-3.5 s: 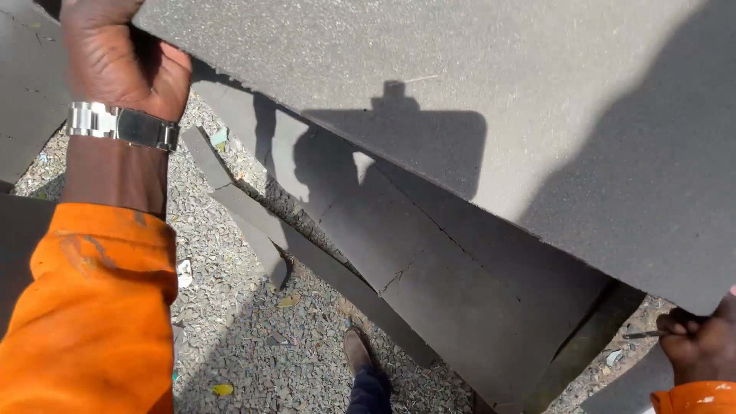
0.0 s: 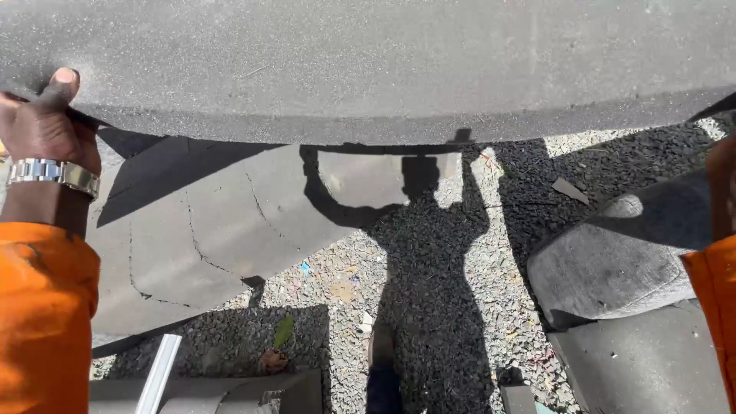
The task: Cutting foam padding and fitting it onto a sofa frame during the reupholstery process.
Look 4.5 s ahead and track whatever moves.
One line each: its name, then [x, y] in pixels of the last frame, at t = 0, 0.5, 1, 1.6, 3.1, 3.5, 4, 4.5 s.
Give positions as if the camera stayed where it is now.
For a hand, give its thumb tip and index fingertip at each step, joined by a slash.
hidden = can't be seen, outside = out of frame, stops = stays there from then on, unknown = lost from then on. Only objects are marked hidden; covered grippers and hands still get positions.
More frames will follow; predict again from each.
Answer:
large grey foam sheet: [368, 67] [315, 37] [266, 123] [266, 123] hidden hidden hidden hidden
thin metal cutting blade: hidden hidden [396, 99] [571, 265] hidden hidden outside outside
long grey foam strip: outside outside outside outside [541, 408] outside outside outside
left hand: [71, 76]/[25, 78] [94, 26]/[59, 20] [311, 178]/[305, 168] [543, 270]/[552, 277] outside outside outside outside

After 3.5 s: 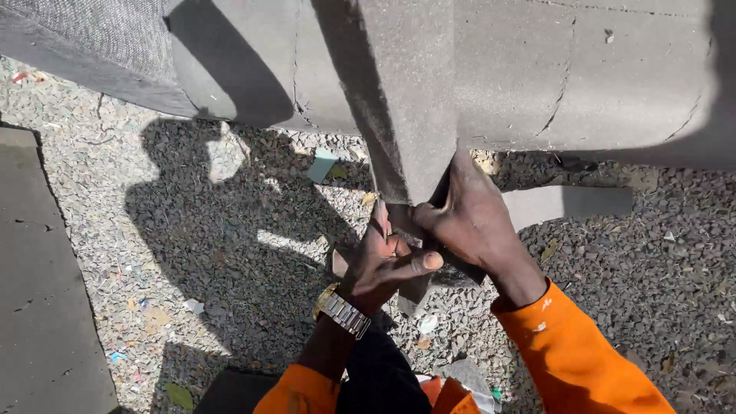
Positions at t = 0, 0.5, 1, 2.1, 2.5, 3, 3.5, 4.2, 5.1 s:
thin metal cutting blade: hidden [516, 101] outside outside outside outside outside outside outside
long grey foam strip: [397, 98] outside outside outside outside outside outside outside outside
second grey foam strip: [558, 204] [558, 204] [721, 165] outside outside outside outside stops
left hand: [421, 256]/[392, 195] [550, 171]/[476, 127] [710, 12]/outside outside outside outside outside outside outside
right hand: [412, 213]/[441, 131] [610, 184]/[605, 103] [640, 151]/[640, 117] outside outside outside outside outside outside

